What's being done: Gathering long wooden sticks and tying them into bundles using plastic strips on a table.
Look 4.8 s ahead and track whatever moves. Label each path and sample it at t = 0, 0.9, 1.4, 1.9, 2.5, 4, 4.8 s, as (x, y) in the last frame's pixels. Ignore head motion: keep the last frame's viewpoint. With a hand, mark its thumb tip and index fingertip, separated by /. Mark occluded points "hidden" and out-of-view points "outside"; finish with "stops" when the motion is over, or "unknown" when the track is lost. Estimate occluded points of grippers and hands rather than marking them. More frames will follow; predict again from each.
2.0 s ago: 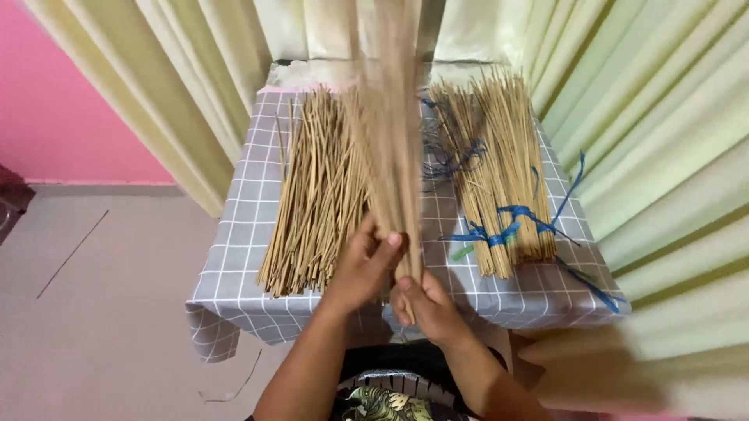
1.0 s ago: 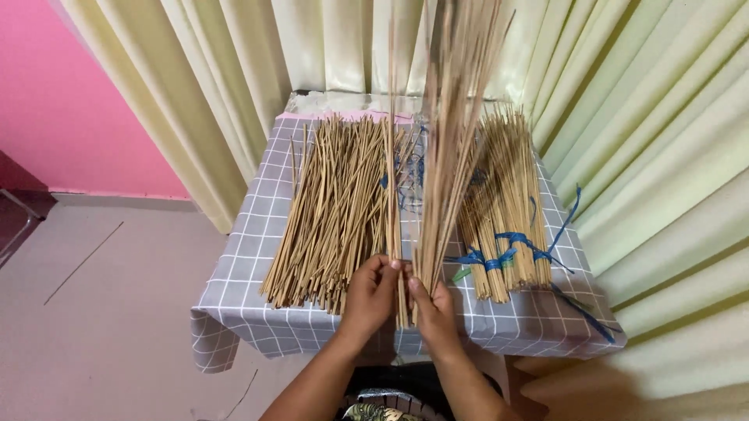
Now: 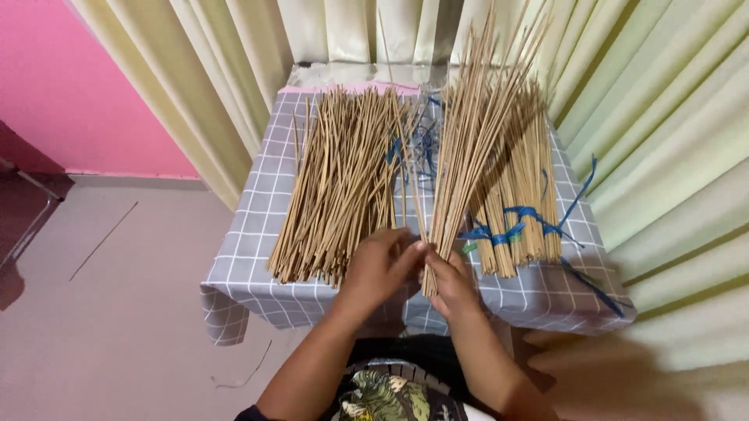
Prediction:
untied bunch of wooden sticks: (462, 158) (449, 160) (463, 162) (462, 164) (472, 160) (452, 161) (491, 163)
left hand: (423, 250)/(413, 239) (384, 237)/(392, 252) (288, 228)/(288, 234) (405, 253)/(399, 247) (359, 229)/(367, 229) (419, 274)/(418, 260) (305, 238)/(307, 229)
right hand: (429, 249)/(432, 256) (413, 257)/(416, 258) (421, 252)/(427, 258) (414, 257)/(416, 249) (407, 262)/(412, 257) (411, 248)/(418, 271) (422, 256)/(423, 241)

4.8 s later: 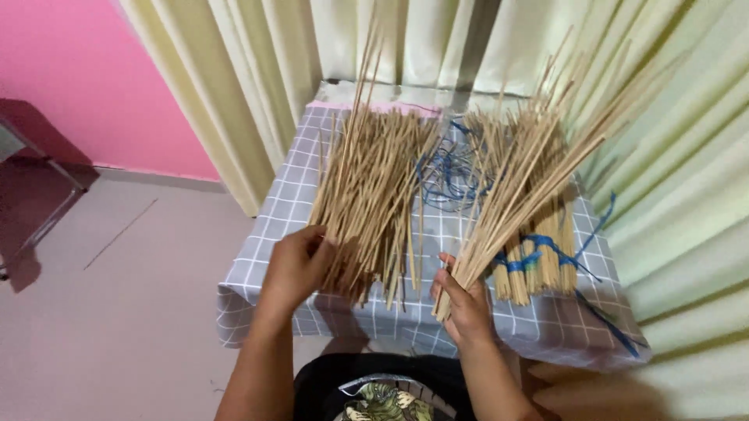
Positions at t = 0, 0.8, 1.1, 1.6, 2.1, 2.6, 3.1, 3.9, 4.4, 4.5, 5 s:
untied bunch of wooden sticks: (515, 187) (511, 197) (521, 193) (475, 185) (500, 186) (499, 187) (511, 202) (502, 201) (505, 202) (500, 205) (487, 209)
left hand: (332, 244)/(333, 236) (439, 294)/(435, 275) (444, 302)/(441, 276) (432, 295)/(433, 289) (305, 242)/(308, 235) (305, 244)/(303, 245) (436, 313)/(432, 283) (307, 227)/(310, 229) (303, 244)/(295, 241) (325, 240)/(323, 237) (439, 312)/(435, 304)
right hand: (440, 272)/(441, 258) (431, 273)/(435, 261) (436, 268)/(432, 261) (432, 271)/(431, 259) (432, 278)/(430, 259) (436, 275)/(433, 257) (428, 280)/(430, 261) (431, 278)/(429, 259) stops

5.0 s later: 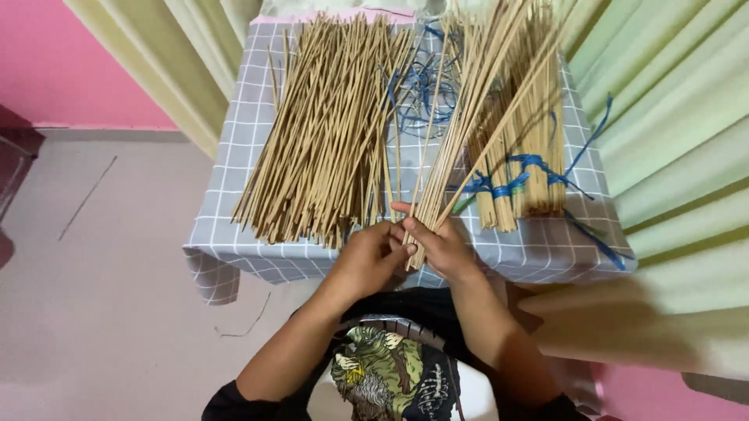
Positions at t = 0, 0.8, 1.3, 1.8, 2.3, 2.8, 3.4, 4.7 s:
untied bunch of wooden sticks: (462, 134) (493, 122) (481, 132) (468, 137) (484, 140) (474, 124) (465, 140) (481, 141)
left hand: (414, 255)/(410, 246) (258, 197)/(261, 184) (260, 210)/(253, 205) (414, 249)/(405, 243) (350, 231)/(352, 238) (263, 209)/(264, 218) (328, 224)/(324, 225) (308, 232)/(318, 240)

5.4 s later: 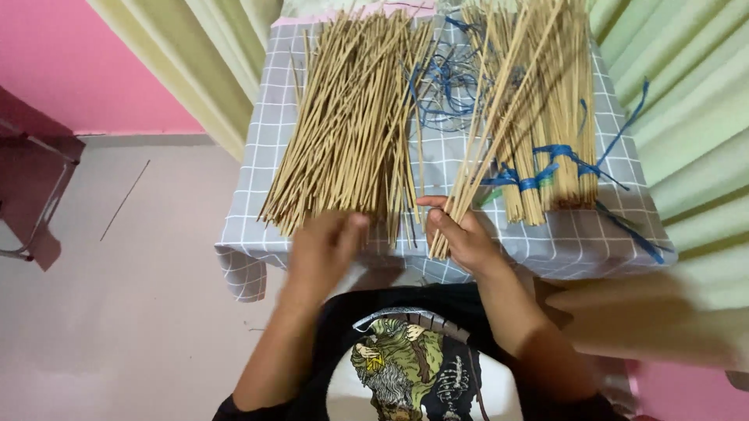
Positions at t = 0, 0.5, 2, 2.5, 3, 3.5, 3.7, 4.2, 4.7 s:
untied bunch of wooden sticks: (489, 129) (479, 136) (503, 125) (453, 113) (461, 115) (456, 127) (455, 139) (491, 137) (519, 141)
left hand: (366, 221)/(363, 222) (433, 250)/(431, 249) (295, 212)/(291, 222) (407, 255)/(408, 249) (427, 256)/(422, 252) (433, 247)/(437, 261) (426, 247)/(432, 257) (415, 241)/(430, 239) (403, 261)/(406, 249)
right hand: (436, 211)/(423, 200) (436, 212)/(417, 200) (446, 209)/(429, 205) (433, 205)/(411, 213) (427, 216)/(403, 221) (429, 221)/(401, 214) (426, 225)/(397, 215) (435, 223)/(419, 219) (461, 201)/(446, 198)

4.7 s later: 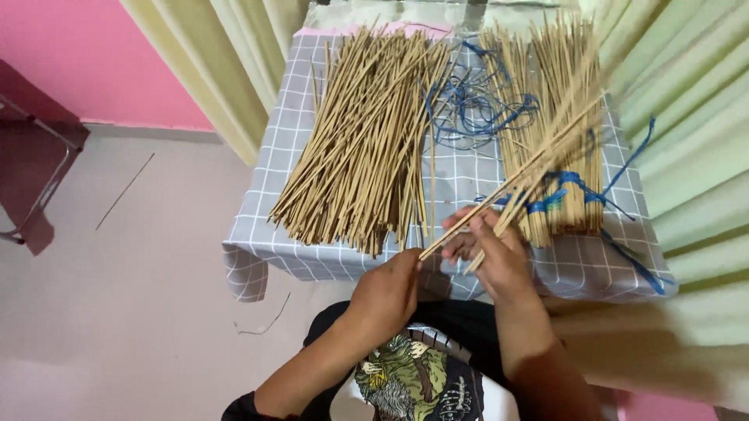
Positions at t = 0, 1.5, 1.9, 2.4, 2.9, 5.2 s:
untied bunch of wooden sticks: (538, 164) (477, 128) (449, 91) hidden hidden hidden
stick bundle tied with blue strip: (559, 131) (559, 131) (559, 131) (559, 131) (559, 131) (564, 113)
left hand: (417, 272)/(420, 261) (310, 184)/(307, 179) (308, 167)/(299, 179) (324, 160)/(301, 150) (319, 162)/(318, 152) unknown
right hand: (477, 217)/(462, 213) (456, 195)/(455, 167) (442, 179)/(445, 152) (390, 191)/(407, 155) (383, 201)/(406, 171) (560, 197)/(570, 194)

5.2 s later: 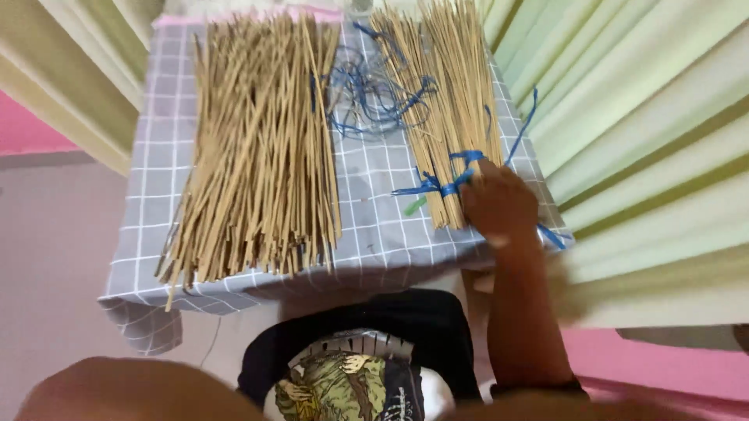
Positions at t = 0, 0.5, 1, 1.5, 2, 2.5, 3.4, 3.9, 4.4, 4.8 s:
stick bundle tied with blue strip: (459, 105) (473, 114) (493, 77) (410, 87) (390, 110) (375, 131) (380, 134) (368, 137) (382, 142) (389, 148)
right hand: (469, 187)/(477, 182) (491, 191)/(491, 175) (522, 192)/(522, 178) (411, 223)/(442, 192) (358, 238)/(347, 223) (368, 279)/(349, 253) (368, 248)/(360, 232) (390, 259)/(396, 202) (379, 259)/(408, 198) (376, 263)/(427, 212)

